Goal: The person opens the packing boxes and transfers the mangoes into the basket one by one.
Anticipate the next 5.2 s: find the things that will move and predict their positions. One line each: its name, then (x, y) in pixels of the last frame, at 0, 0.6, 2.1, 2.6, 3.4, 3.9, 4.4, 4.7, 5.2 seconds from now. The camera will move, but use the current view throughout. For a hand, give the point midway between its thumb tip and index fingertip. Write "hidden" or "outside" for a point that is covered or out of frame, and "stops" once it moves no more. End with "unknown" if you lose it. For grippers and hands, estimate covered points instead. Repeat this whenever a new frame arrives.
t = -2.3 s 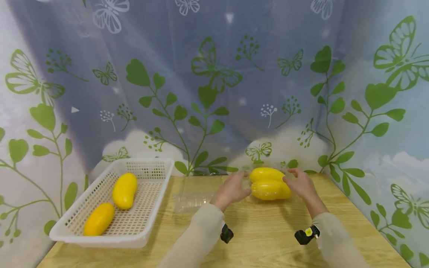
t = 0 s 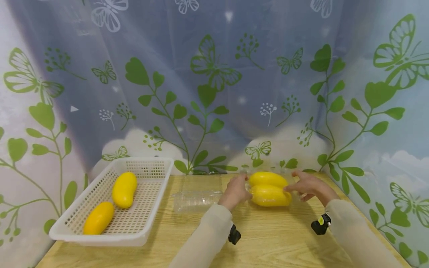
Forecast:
clear plastic clamshell box: (269, 188) (269, 194) (266, 198) stops
yellow mango: (271, 196) (270, 201) (268, 207) stops
yellow mango: (268, 179) (267, 184) (264, 188) stops
left hand: (249, 185) (247, 191) (247, 198) stops
right hand: (285, 178) (284, 182) (279, 187) unknown

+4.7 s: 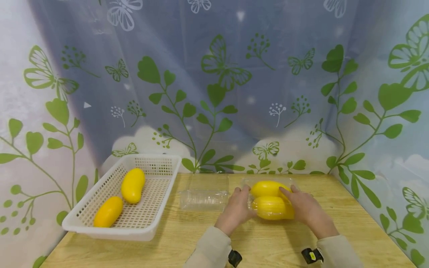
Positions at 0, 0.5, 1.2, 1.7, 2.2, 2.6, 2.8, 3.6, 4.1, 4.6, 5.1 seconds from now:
right hand: (284, 198) (285, 199) (288, 196) (297, 189) (297, 193) (296, 197) stops

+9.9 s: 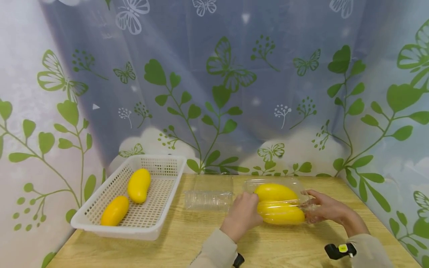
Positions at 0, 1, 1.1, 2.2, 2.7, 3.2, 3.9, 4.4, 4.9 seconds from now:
left hand: (254, 209) (254, 209) (254, 209) (253, 196) (253, 193) (252, 189) (252, 180) (254, 177) (251, 168)

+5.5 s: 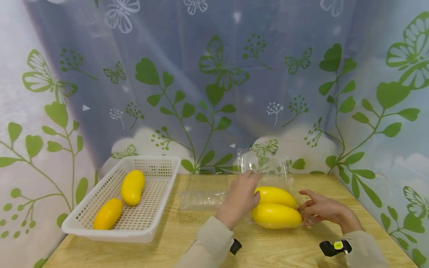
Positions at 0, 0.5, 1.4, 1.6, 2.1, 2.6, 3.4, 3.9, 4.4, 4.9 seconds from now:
left hand: (258, 180) (272, 196) (271, 208) stops

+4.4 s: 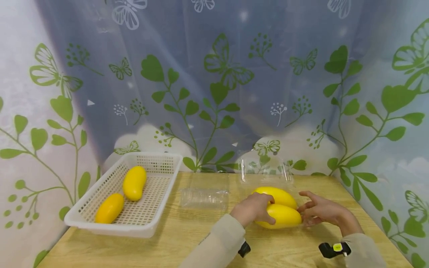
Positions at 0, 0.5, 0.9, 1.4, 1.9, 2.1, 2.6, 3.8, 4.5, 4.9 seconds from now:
yellow mango: (278, 216) (277, 216) (277, 215) (277, 211) (276, 209) (275, 208) (272, 203) (268, 199) (263, 194) (259, 193)
left hand: (272, 209) (272, 209) (273, 208) (273, 203) (271, 201) (270, 200) (268, 197) (267, 191) (261, 187) (258, 186)

